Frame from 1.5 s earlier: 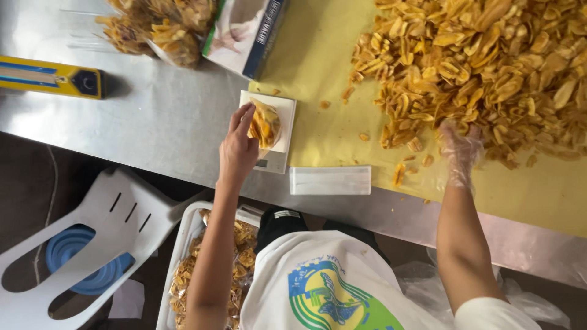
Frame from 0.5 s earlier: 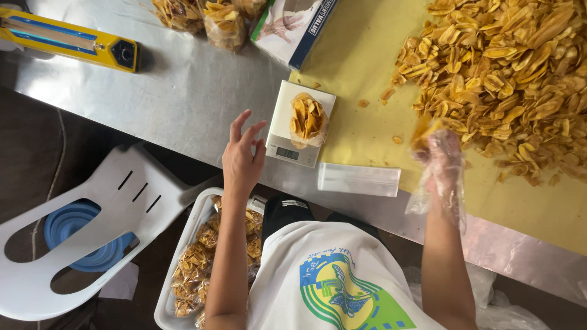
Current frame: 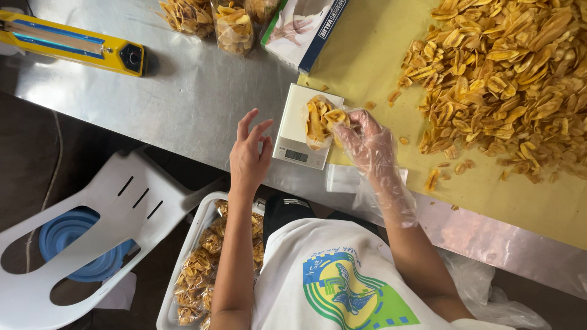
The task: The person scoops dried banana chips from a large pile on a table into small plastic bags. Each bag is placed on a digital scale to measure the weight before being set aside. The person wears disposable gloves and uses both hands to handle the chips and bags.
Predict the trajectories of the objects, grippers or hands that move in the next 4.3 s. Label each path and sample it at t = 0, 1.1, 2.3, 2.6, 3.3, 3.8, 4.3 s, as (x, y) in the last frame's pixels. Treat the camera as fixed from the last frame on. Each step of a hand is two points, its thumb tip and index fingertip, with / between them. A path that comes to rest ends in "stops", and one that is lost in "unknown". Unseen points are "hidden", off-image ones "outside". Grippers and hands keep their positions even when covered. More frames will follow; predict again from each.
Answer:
small clear bag of banana chips: (319, 121) (319, 121) (319, 121) (321, 125) (315, 57) outside outside
left hand: (266, 140)/(270, 123) (272, 131)/(276, 114) (276, 127)/(284, 111) (306, 126)/(316, 119) (300, 38)/(331, 14) outside outside
right hand: (338, 125)/(347, 118) (403, 129)/(410, 121) (438, 147)/(432, 146) (428, 178)/(425, 176) (406, 164)/(405, 159) (394, 166)/(394, 162) (399, 184)/(400, 181)

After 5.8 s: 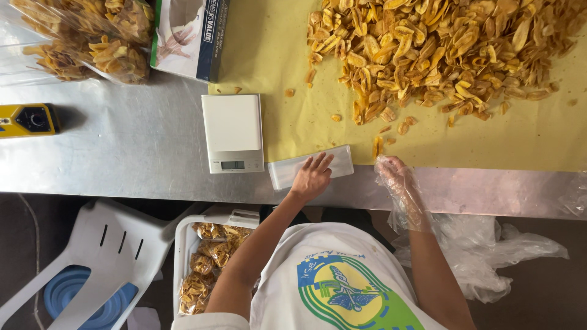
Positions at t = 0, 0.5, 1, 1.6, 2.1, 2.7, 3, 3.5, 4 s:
left hand: (329, 179)/(325, 174) (329, 179)/(325, 173) (327, 178)/(323, 173) (329, 163)/(328, 150) (326, 166)/(331, 159) (340, 173)/(336, 161) (332, 174)/(330, 167) (328, 173)/(328, 163) (324, 165)/(327, 160)
right hand: (379, 165)/(379, 160) (379, 167)/(379, 161) (377, 167)/(378, 162) (381, 155)/(382, 149) (377, 166)/(379, 158) (353, 148)/(347, 148) (364, 141)/(360, 140) (389, 157)/(383, 156) (373, 157)/(368, 159)

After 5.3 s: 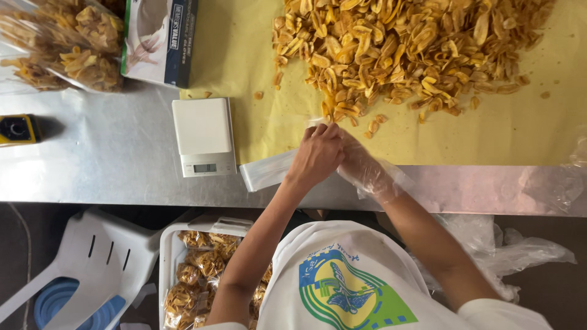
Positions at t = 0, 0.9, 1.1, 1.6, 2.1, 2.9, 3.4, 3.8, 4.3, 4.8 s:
small clear bag for banana chips: (316, 130) (391, 68) (378, 114) (328, 131) (261, 135) (230, 117) (266, 105) (283, 112) (322, 102) (341, 84)
left hand: (341, 151)/(339, 148) (358, 122)/(360, 110) (357, 153)/(363, 150) (354, 169)/(360, 161) (240, 147)/(247, 128) (207, 141)/(207, 113) (242, 129)/(248, 98) (258, 136)/(264, 103) (299, 125)/(307, 89) (345, 109)/(351, 79)
right hand: (329, 149)/(324, 134) (358, 92)/(375, 81) (376, 83)/(382, 78) (316, 138)/(314, 120) (326, 115)/(324, 115) (250, 96)/(249, 71) (366, 39)/(372, 7) (330, 153)/(328, 130) (443, 73)/(418, 68) (426, 103)/(405, 93)

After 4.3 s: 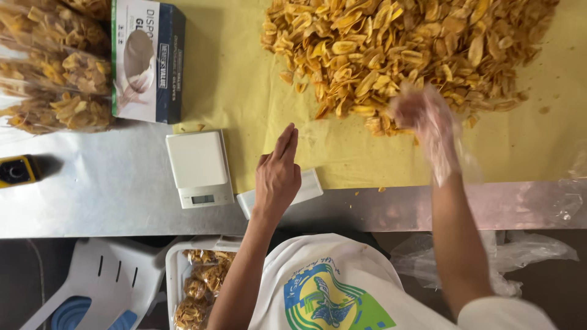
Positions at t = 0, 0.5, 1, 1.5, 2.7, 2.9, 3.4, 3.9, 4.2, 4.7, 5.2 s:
small clear bag for banana chips: (310, 139) (327, 122) (327, 123) (338, 123) (333, 122) (334, 124) (335, 125) (327, 142) (299, 155) (235, 169) (182, 172)
handful of banana chips: hidden hidden (394, 108) (378, 114) hidden hidden hidden hidden hidden hidden hidden
handful of banana chips: hidden hidden hidden hidden (382, 79) (392, 87) (389, 119) hidden hidden hidden hidden
left hand: (288, 164)/(293, 128) (333, 146)/(338, 116) (345, 147)/(345, 109) (349, 136)/(346, 94) (321, 149)/(323, 112) (324, 148)/(326, 111) (338, 142)/(333, 103) (312, 165)/(316, 128) (282, 175)/(289, 141) (217, 193)/(218, 158) (169, 189)/(162, 159)
right hand: (433, 105)/(408, 95) (421, 117)/(400, 105) (430, 99)/(407, 82) (404, 119)/(395, 89) (417, 82)/(390, 59) (418, 81)/(399, 67) (411, 122)/(394, 93) (401, 150)/(410, 118) (479, 146)/(467, 145) (418, 98)/(429, 95) (403, 107)/(427, 101)

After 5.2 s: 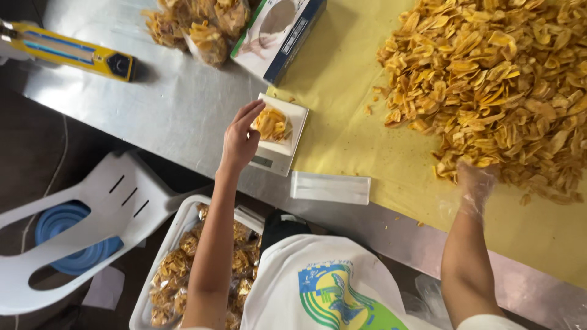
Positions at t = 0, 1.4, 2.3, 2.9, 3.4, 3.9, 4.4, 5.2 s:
small clear bag for banana chips: (271, 125) (278, 128) (278, 128) (276, 116) (217, 60) outside hidden hidden
left hand: (253, 134)/(265, 104) (235, 143)/(238, 128) (235, 143)/(239, 128) (270, 133)/(272, 117) (181, 29)/(199, 0) outside (325, 126)/(331, 111) (347, 200)/(348, 198)
right hand: (461, 163)/(483, 168) (306, 138)/(309, 121) (359, 116)/(363, 111) (444, 149)/(456, 146) (432, 156)/(431, 161) (413, 191)/(413, 193) (422, 201)/(427, 199) (414, 214)/(415, 211)

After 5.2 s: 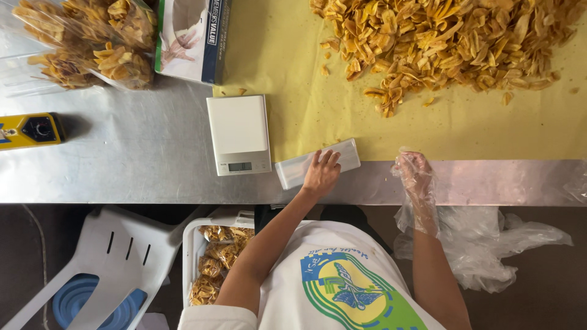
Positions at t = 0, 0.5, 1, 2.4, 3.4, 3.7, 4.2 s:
empty clear plastic bag: hidden hidden hidden (374, 115) (359, 103) (386, 76) (401, 66)
left hand: (334, 171)/(334, 168) (330, 166)/(333, 159) (331, 157)/(332, 149) (372, 148)/(369, 148) (341, 103)/(349, 96) (359, 89)/(368, 67) (387, 84)/(391, 45)
right hand: (403, 160)/(404, 156) (395, 162)/(396, 158) (392, 165)/(395, 161) (380, 101)/(376, 92) (395, 111)/(362, 111) (446, 54)/(417, 37) (479, 44)/(453, 15)

